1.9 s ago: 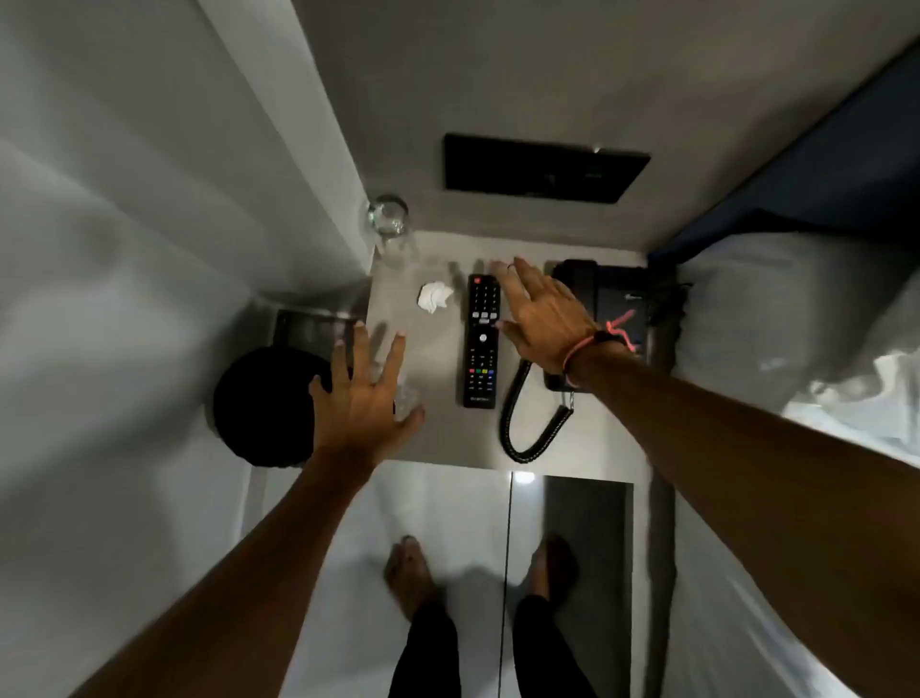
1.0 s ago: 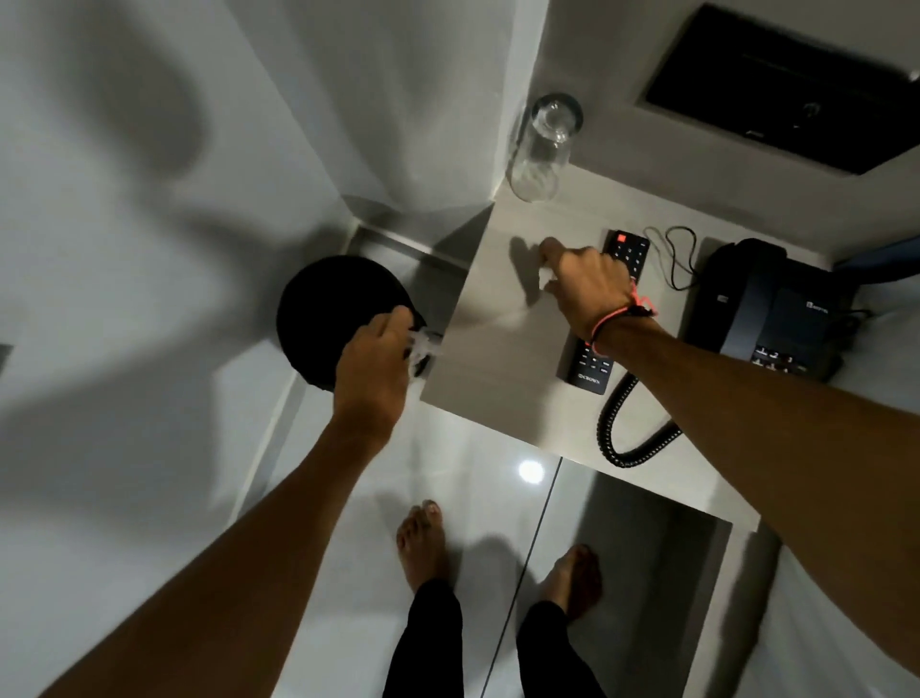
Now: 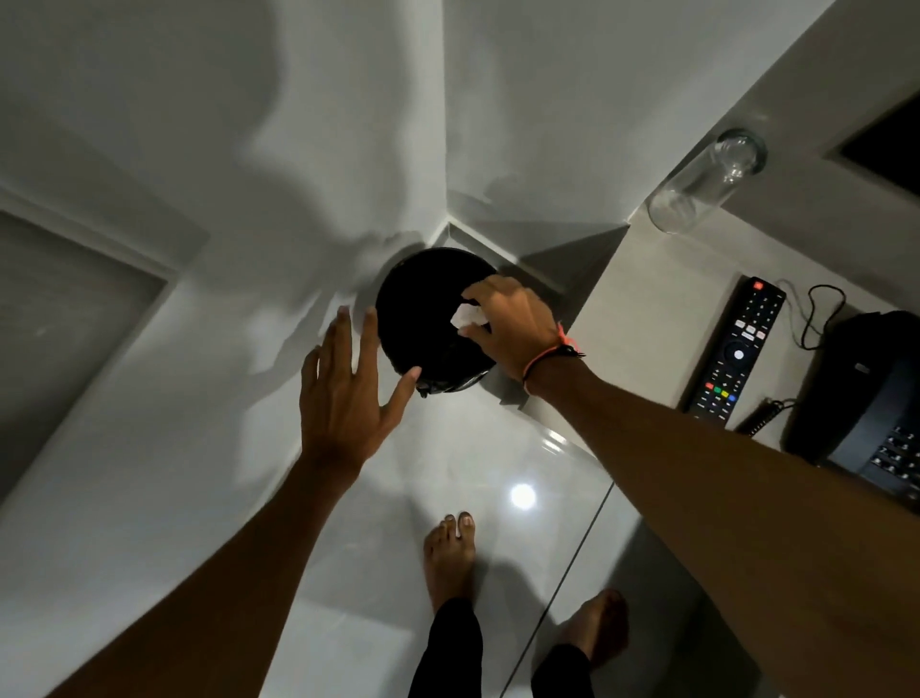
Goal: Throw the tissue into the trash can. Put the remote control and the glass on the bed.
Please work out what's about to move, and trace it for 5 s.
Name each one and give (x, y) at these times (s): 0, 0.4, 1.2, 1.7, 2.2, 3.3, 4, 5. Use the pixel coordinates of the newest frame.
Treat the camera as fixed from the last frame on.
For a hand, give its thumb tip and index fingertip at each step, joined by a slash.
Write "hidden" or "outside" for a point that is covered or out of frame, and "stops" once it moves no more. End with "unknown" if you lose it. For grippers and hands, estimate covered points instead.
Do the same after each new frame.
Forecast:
crumpled white tissue: (469, 317) (475, 348) hidden hidden hidden hidden hidden hidden
black remote control: (737, 354) (737, 354) (737, 354) (744, 357) (764, 365) hidden outside outside
clear drinking glass: (706, 181) (706, 181) (706, 181) (713, 138) (730, 148) outside outside outside
left hand: (413, 369)/(365, 313) (422, 369)/(378, 304) (680, 309)/(685, 230) (698, 211)/(751, 177) (674, 196)/(744, 181) outside outside unknown
right hand: (464, 326)/(468, 294) (520, 326)/(546, 256) (777, 349)/(867, 297) (703, 352)/(761, 352) (735, 355)/(767, 366) unknown

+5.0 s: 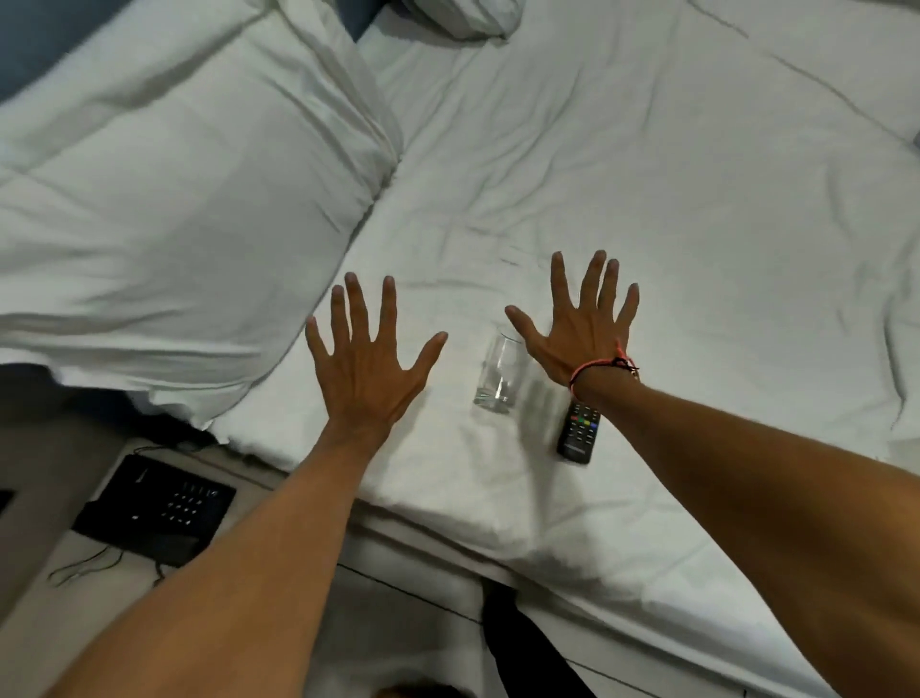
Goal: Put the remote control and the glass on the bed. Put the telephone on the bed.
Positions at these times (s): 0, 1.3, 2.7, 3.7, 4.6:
black corded telephone: (158, 508) (151, 515) (115, 568) (377, 353) (380, 333)
left hand: (435, 336)/(382, 280) (59, 579)/(65, 585) outside/(32, 604) (340, 317)/(344, 323) (337, 325)/(315, 279)
right hand: (516, 306)/(565, 252) (117, 504)/(138, 470) (118, 556)/(134, 557) (410, 356)/(418, 373) (398, 311)/(418, 254)

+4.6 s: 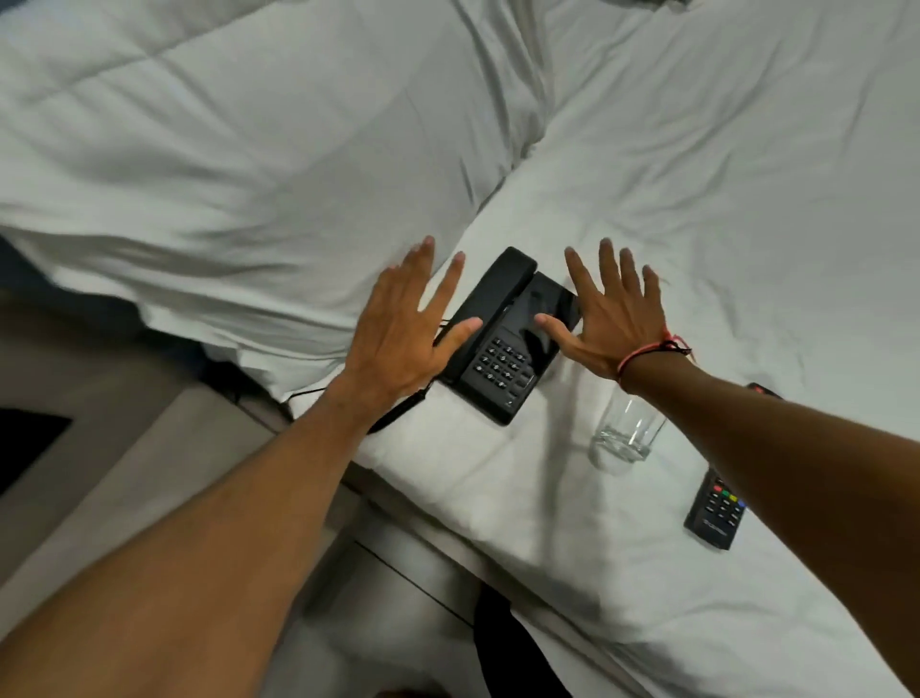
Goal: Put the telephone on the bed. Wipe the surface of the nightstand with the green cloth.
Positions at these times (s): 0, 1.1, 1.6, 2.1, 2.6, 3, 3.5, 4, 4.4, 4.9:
folded green cloth: hidden hidden hidden hidden outside outside outside (220, 558) (280, 532) (277, 521)
left hand: (470, 320)/(452, 256) outside outside unknown
right hand: (540, 316)/(576, 249) (5, 661)/outside outside unknown

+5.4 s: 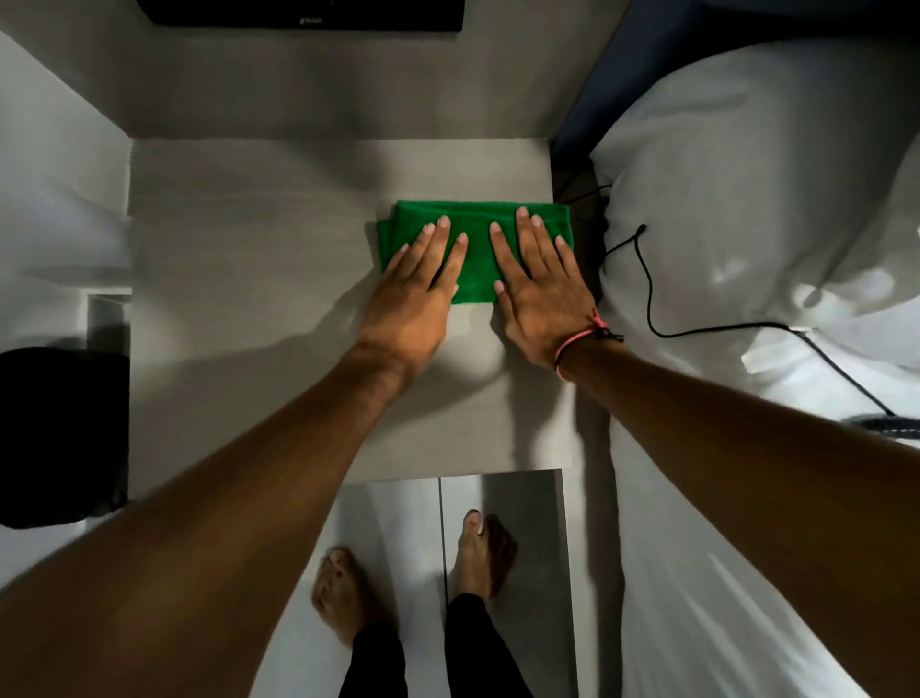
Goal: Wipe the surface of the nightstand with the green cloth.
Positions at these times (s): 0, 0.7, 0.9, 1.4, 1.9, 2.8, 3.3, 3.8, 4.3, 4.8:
folded green cloth: (477, 252) (464, 174) (396, 176) (216, 179) (212, 213) (227, 457) (356, 400) (364, 258) (357, 256) (321, 274)
left hand: (446, 280)/(455, 230) (426, 205)/(440, 146) (363, 204)/(371, 150) (189, 218)/(190, 154) (179, 259)/(188, 195) (189, 517)/(209, 448) (322, 443)/(336, 379) (338, 295)/(349, 238) (332, 284)/(329, 265) (307, 294)/(294, 288)
right hand: (503, 283)/(503, 224) (485, 206)/(487, 146) (424, 207)/(422, 146) (246, 223)/(237, 150) (251, 250)/(235, 188) (297, 490)/(257, 433) (412, 438)/(392, 368) (414, 300)/(394, 232) (409, 273)/(409, 225) (387, 279)/(398, 245)

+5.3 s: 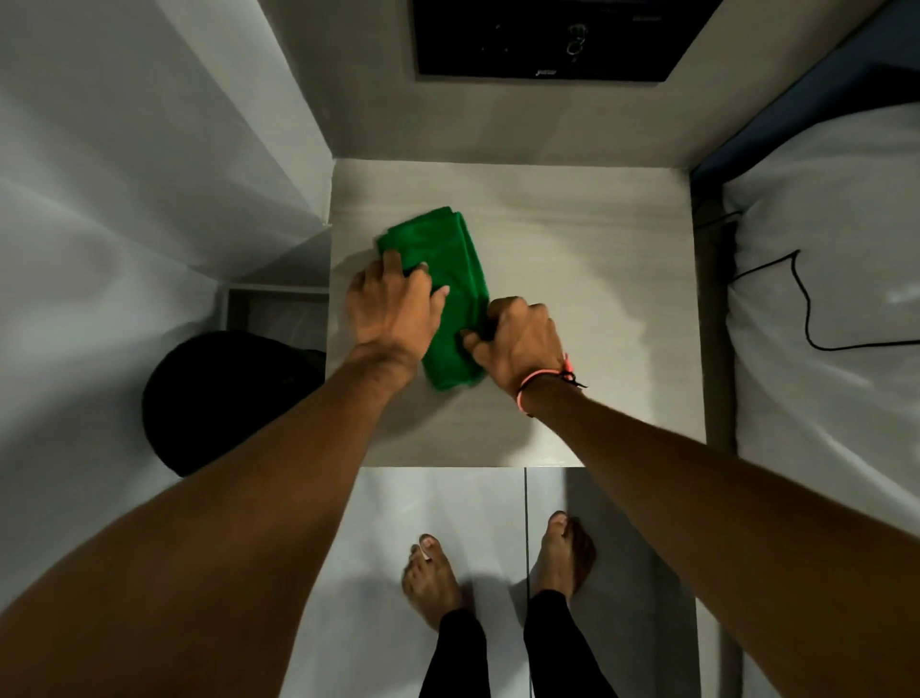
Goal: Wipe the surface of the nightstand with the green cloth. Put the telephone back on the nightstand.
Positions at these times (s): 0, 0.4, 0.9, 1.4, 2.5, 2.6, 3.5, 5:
black corded telephone: hidden hidden hidden outside outside outside outside (650, 288)
folded green cloth: (443, 295) (377, 296) (396, 286) stops
left hand: (437, 286)/(413, 274) (369, 295)/(350, 258) (428, 300)/(390, 202) outside outside outside outside (628, 240)/(600, 279)
right hand: (465, 335)/(486, 326) (377, 343)/(407, 330) (506, 313)/(543, 223) outside outside outside outside (698, 244)/(708, 251)

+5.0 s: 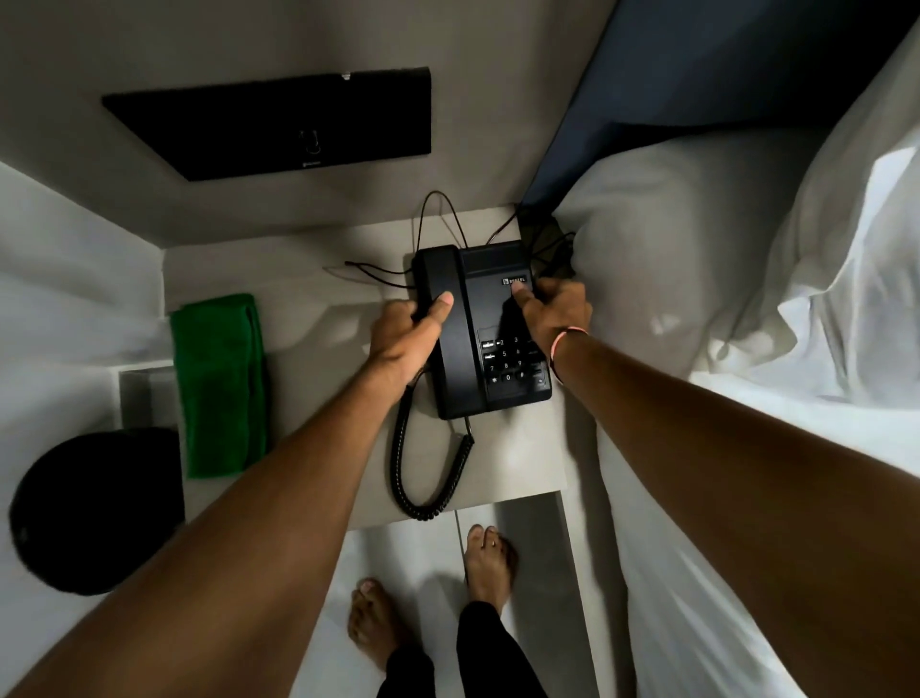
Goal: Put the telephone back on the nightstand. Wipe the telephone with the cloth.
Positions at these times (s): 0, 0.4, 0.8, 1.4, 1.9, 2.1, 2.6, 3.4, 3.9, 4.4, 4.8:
folded green cloth: (220, 384) (220, 384) (220, 384) (203, 391) (194, 394) (190, 398) (205, 424) (490, 345) (493, 285) (483, 278) (486, 281)
left hand: (446, 292)/(434, 328) (450, 283)/(437, 317) (448, 285)/(438, 320) (182, 365)/(187, 349) (202, 383)/(186, 371) (200, 391)/(173, 364) (225, 415)/(214, 365) (433, 339)/(407, 295) (421, 328)/(387, 251) (428, 311)/(398, 253) (428, 317)/(396, 257)
right hand: (517, 283)/(536, 283) (524, 279)/(545, 282) (521, 279)/(539, 279) (366, 297)/(376, 264) (229, 380)/(263, 350) (255, 377)/(261, 347) (255, 409)/(265, 353) (520, 297)/(523, 289) (520, 250)/(546, 206) (475, 288)/(483, 235) (481, 288)/(484, 237)

